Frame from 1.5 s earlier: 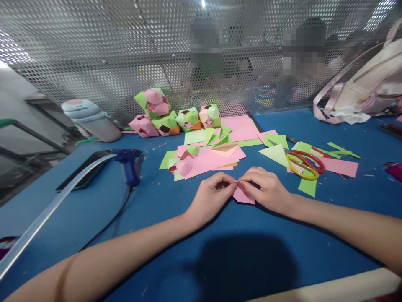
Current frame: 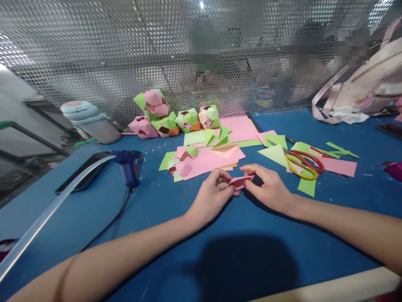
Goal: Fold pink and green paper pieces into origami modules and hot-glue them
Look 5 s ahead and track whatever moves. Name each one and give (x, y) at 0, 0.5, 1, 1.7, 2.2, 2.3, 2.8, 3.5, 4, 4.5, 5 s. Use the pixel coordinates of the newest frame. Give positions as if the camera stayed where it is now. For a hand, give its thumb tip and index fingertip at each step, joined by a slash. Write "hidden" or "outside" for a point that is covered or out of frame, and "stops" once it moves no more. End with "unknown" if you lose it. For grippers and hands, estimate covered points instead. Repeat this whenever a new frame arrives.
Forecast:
small folded pink paper: (239, 182) (237, 186) (236, 191) (237, 187) (235, 191) (238, 188) (237, 192) (238, 192) (240, 193) (240, 193) (238, 188)
left hand: (238, 184)/(231, 181) (240, 184)/(234, 188) (239, 181)/(240, 189) (240, 180)/(239, 188) (241, 182)/(240, 188) (241, 181)/(240, 187) (240, 184)/(239, 188) (238, 181)/(238, 186) (240, 183)/(242, 185) (239, 183)/(242, 184) (236, 180)/(240, 180)
right hand: (247, 179)/(240, 171) (243, 186)/(243, 174) (244, 188)/(240, 189) (243, 180)/(245, 177) (244, 188)/(241, 186) (248, 185)/(242, 180) (238, 185)/(239, 185) (239, 183)/(241, 185) (242, 183)/(243, 185) (242, 183)/(243, 187) (243, 179)/(242, 184)

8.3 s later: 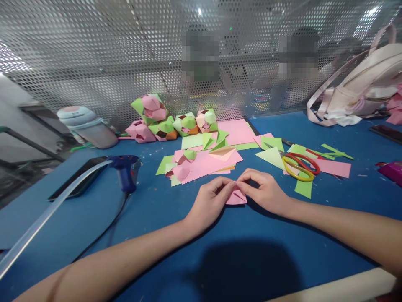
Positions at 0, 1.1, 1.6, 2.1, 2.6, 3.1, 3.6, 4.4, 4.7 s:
small folded pink paper: (236, 196) (236, 197) (236, 197) (235, 193) (235, 192) (235, 197) (234, 197) (218, 177) (216, 179)
left hand: (235, 184)/(237, 189) (235, 186)/(235, 189) (236, 187)/(238, 186) (234, 183)/(236, 186) (234, 190)/(237, 189) (237, 189)/(238, 189) (236, 190)/(236, 193) (218, 175)/(221, 173) (216, 173)/(218, 173)
right hand: (240, 183)/(239, 189) (240, 188)/(241, 193) (241, 187)/(242, 193) (239, 187)/(240, 189) (237, 190)/(241, 193) (240, 187)/(242, 194) (239, 188)/(240, 196) (264, 154)/(260, 153) (285, 141)/(281, 141)

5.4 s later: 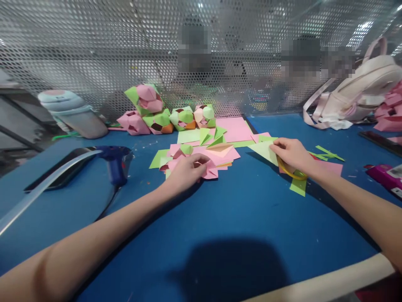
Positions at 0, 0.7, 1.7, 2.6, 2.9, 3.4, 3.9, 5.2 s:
bright green paper square: (219, 133) (210, 134) (229, 182) (240, 185) (239, 187) (240, 185) (241, 181) (234, 190)
left hand: (208, 165)/(210, 163) (209, 171)/(216, 164) (225, 177)/(231, 171) (228, 188)/(240, 182) (228, 188)/(240, 185) (225, 188)/(234, 187) (224, 182)/(231, 178) (219, 181)/(226, 185)
right hand: (272, 146)/(272, 150) (214, 131)/(210, 132) (240, 180)/(235, 164) (249, 180)/(239, 176) (247, 183)/(241, 184) (248, 181)/(243, 183) (245, 178)/(246, 179) (248, 198)/(240, 199)

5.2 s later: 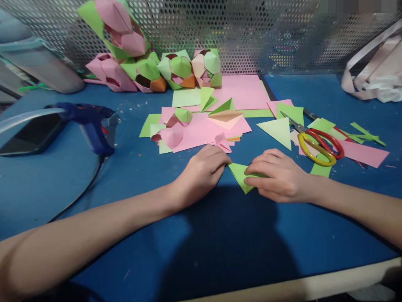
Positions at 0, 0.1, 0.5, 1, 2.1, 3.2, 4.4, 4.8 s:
bright green paper square: (243, 176) (243, 176) (242, 176) (241, 176) (243, 173) (243, 180) (262, 174) (255, 155)
left hand: (224, 161)/(232, 166) (224, 161)/(232, 166) (225, 161)/(232, 166) (225, 161)/(231, 166) (243, 202)/(246, 184) (239, 180)/(234, 180) (245, 178)/(257, 169) (242, 157)/(240, 158)
right hand: (258, 184)/(248, 184) (258, 184)/(249, 184) (257, 186)/(248, 185) (259, 187)/(249, 187) (256, 193)/(256, 194) (259, 191)/(251, 186) (285, 186)/(288, 189) (290, 155)/(303, 161)

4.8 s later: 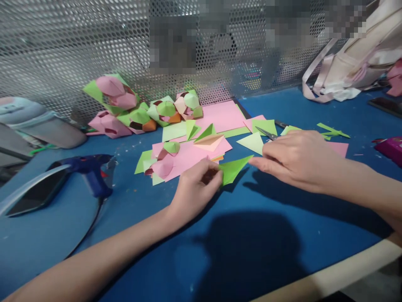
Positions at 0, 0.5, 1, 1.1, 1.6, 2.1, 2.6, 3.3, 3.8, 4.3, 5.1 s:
bright green paper square: (232, 170) (230, 172) (231, 178) (233, 178) (235, 181) (236, 190) (236, 193) (237, 194) (230, 185) (226, 178) (226, 182)
left hand: (221, 174)/(221, 175) (229, 178)/(223, 179) (231, 183)/(222, 182) (229, 182)/(220, 177) (219, 180)/(219, 175) (216, 189)/(225, 184) (216, 191)/(230, 184) (221, 193)/(232, 185) (224, 185)/(220, 188) (221, 176)/(222, 169) (223, 179)/(225, 173)
right hand: (251, 166)/(272, 167) (241, 174)/(255, 179) (237, 177)/(240, 174) (244, 173)/(242, 170) (246, 175)/(237, 163) (248, 178)/(232, 179) (246, 181)/(241, 186) (246, 183)/(239, 186) (246, 169)/(236, 168) (241, 172)/(233, 162) (239, 172)/(232, 162)

